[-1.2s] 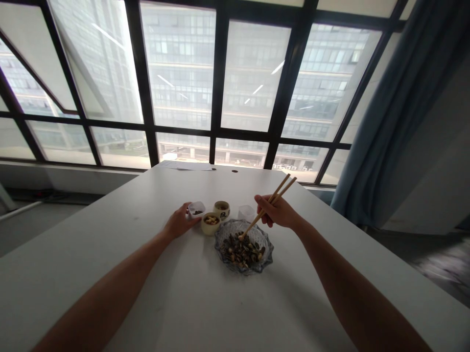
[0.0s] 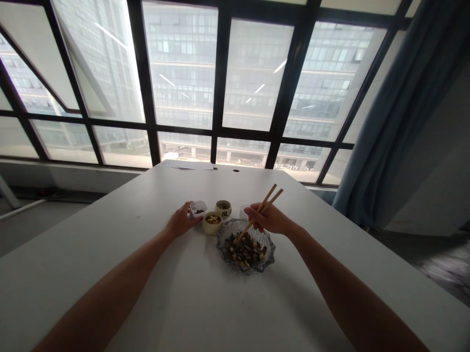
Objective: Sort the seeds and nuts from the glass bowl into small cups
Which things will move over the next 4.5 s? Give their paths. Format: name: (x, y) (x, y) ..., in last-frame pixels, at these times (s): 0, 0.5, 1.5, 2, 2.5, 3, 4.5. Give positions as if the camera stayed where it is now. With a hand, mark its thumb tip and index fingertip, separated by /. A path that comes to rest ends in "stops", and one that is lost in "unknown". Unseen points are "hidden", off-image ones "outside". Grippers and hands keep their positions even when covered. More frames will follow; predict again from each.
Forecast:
pair of wooden chopsticks: (259, 213) (259, 212) (258, 213) (271, 201) (267, 209) stops
right hand: (243, 209)/(252, 222) (241, 212)/(250, 223) (241, 209)/(248, 223) (262, 188)/(258, 204) (256, 201)/(254, 210) (256, 199)/(253, 210) (254, 201)/(257, 215)

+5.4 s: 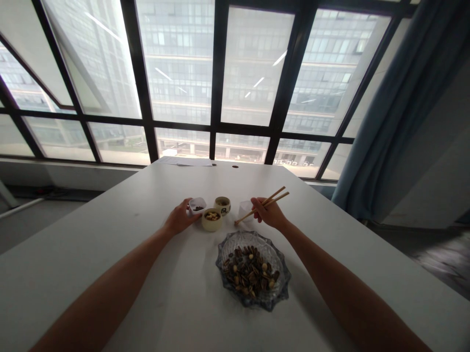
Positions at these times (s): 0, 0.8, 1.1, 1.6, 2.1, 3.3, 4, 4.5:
pair of wooden chopsticks: (263, 205) (282, 213) (285, 248) (269, 228) (264, 218) (268, 229) (270, 219) (268, 214)
scalloped glass bowl of seeds and nuts: (253, 271) (253, 271) (251, 268) (243, 242) (240, 233) stops
right hand: (251, 198)/(254, 211) (271, 198)/(268, 217) (265, 239)/(265, 256) (257, 217)/(259, 234) (253, 210)/(254, 223) (253, 223)/(256, 230) (263, 209)/(261, 220) (261, 204)/(259, 215)

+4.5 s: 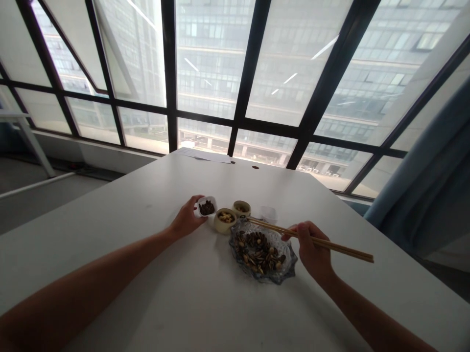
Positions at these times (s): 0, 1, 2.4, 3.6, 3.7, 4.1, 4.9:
pair of wooden chopsticks: (305, 238) (307, 241) (301, 252) (306, 244) (310, 242) (266, 215) (301, 240)
right hand: (298, 223)/(291, 235) (293, 225)/(287, 242) (283, 237)/(279, 250) (300, 226)/(289, 235) (299, 224)/(289, 233) (248, 198)/(243, 211) (288, 225)/(280, 237)

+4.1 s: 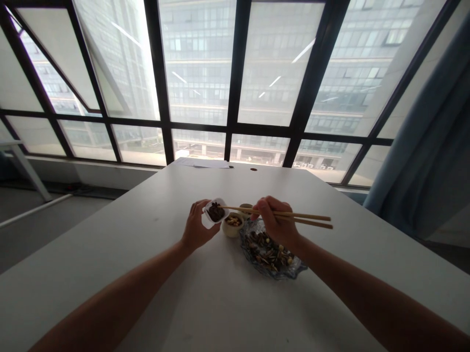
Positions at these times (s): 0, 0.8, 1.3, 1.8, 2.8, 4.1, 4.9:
pair of wooden chopsticks: (275, 214) (310, 235) (309, 241) (315, 244) (323, 240) (310, 246) (311, 233)
left hand: (217, 220)/(211, 203) (214, 216)/(204, 201) (218, 215)/(206, 200) (258, 270)/(255, 253) (252, 272)/(244, 261) (260, 251)/(248, 256) (257, 258)/(248, 253)
right hand: (256, 200)/(253, 213) (296, 221)/(289, 234) (300, 227)/(290, 238) (305, 230)/(292, 240) (315, 225)/(297, 242) (297, 232)/(286, 245) (307, 217)/(292, 232)

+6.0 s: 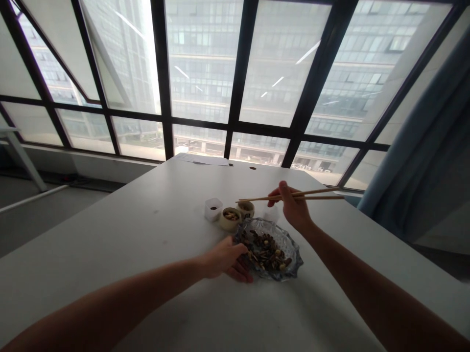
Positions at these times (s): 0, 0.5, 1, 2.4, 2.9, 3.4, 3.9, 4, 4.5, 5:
pair of wooden chopsticks: (290, 197) (303, 216) (297, 219) (248, 198) (245, 197) (238, 201) (235, 200) (237, 199) (300, 205) (317, 208)
left hand: (254, 252)/(250, 252) (236, 222)/(227, 238) (216, 215)/(210, 201) (208, 217)/(210, 194) stops
right hand: (281, 181)/(270, 198) (287, 206)/(284, 222) (279, 212)/(279, 226) (230, 193)/(233, 204) (228, 190)/(233, 205) (221, 194)/(231, 207) (221, 193)/(230, 204) (221, 192)/(230, 204) (284, 191)/(278, 203) (302, 194)/(299, 210)

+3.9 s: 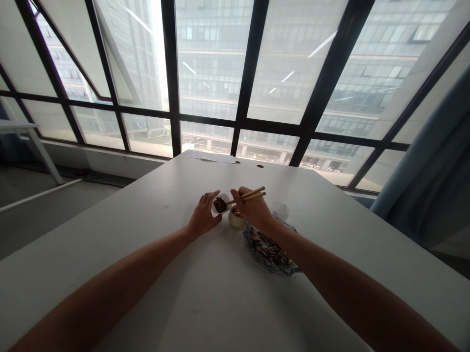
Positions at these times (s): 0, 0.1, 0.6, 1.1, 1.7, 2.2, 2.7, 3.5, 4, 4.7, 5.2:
pair of wooden chopsticks: (245, 198) (248, 196) (313, 204) (330, 208) (297, 205) (254, 206) (262, 204) (331, 209) (329, 211) (318, 215) (317, 216)
left hand: (218, 213)/(220, 192) (218, 213)/(220, 191) (218, 213)/(219, 191) (218, 213)/(219, 192) (217, 213)/(219, 192) (218, 213)/(220, 192) (218, 213)/(219, 192) (219, 209)/(214, 190) (221, 209)/(213, 193) (244, 238)/(244, 231) (231, 214)/(227, 200)
right hand: (232, 190)/(240, 201) (232, 189)/(240, 201) (297, 189)/(289, 201) (315, 193)/(310, 209) (276, 193)/(273, 208) (233, 202)/(240, 211) (240, 197)/(248, 210) (314, 197)/(310, 210) (311, 199)/(307, 212) (297, 204)/(298, 222) (293, 211)/(296, 226)

